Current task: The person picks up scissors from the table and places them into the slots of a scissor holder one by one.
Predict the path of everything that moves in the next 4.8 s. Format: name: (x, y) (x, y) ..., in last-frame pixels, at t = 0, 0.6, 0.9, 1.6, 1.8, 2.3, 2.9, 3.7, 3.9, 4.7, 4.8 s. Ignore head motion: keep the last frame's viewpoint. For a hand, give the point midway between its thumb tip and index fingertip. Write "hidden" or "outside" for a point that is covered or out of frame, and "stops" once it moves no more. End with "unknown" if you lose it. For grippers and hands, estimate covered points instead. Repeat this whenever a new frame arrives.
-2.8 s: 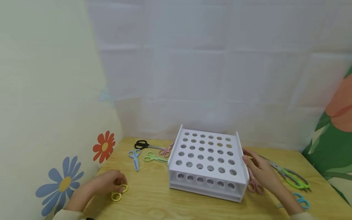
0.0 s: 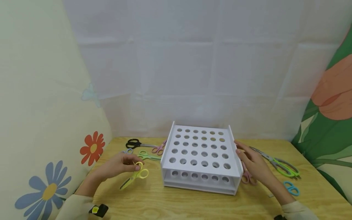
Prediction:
yellow scissors: (135, 175) (142, 163) (150, 161) (174, 144) (176, 144) (175, 149) (173, 153) (172, 157) (172, 156) (173, 159) (173, 159)
left hand: (135, 166) (138, 156) (146, 153) (166, 136) (167, 136) (167, 143) (163, 149) (161, 153) (162, 152) (162, 156) (162, 157)

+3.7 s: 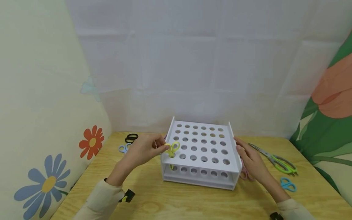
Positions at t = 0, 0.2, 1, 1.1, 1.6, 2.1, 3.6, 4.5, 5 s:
left hand: (161, 149) (161, 147) (162, 152) (162, 152) (161, 148) (145, 133) (120, 151) (119, 150) (120, 147)

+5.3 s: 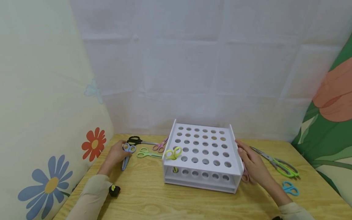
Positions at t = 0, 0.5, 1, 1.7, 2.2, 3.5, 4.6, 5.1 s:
light blue scissors: (128, 154) (129, 151) (131, 146) (137, 139) (145, 135) (159, 135) (171, 141) (175, 144)
left hand: (122, 148) (124, 148) (127, 143) (133, 135) (139, 132) (152, 132) (163, 137) (166, 141)

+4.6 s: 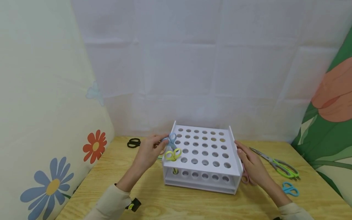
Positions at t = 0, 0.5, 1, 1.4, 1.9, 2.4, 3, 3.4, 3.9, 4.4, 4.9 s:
light green scissors: (159, 158) (159, 158) (159, 158) (159, 158) (159, 158) (159, 158) (159, 158) (159, 158) (144, 153) (146, 154) (149, 152)
left hand: (163, 138) (166, 142) (167, 144) (164, 142) (158, 138) (150, 138) (140, 145) (136, 150) (136, 156) (136, 156) (139, 152)

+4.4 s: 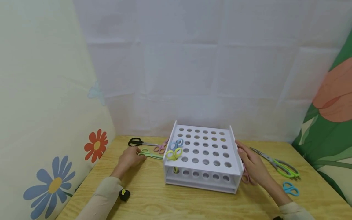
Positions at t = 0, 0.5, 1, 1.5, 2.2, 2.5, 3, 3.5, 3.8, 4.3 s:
light green scissors: (149, 155) (151, 152) (154, 149) (158, 148) (157, 144) (158, 141) (157, 133) (160, 127) (166, 128) (171, 133)
left hand: (137, 155) (140, 151) (143, 146) (148, 143) (151, 140) (151, 137) (149, 130) (151, 126) (155, 129) (158, 133)

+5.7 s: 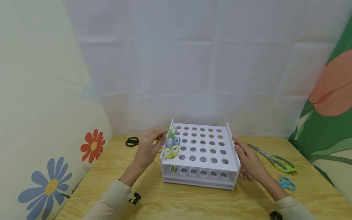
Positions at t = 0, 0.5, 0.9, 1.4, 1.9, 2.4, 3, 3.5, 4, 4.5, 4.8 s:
left hand: (160, 136) (163, 135) (164, 136) (164, 135) (157, 131) (151, 131) (144, 134) (146, 141) (150, 146) (149, 150) (148, 150)

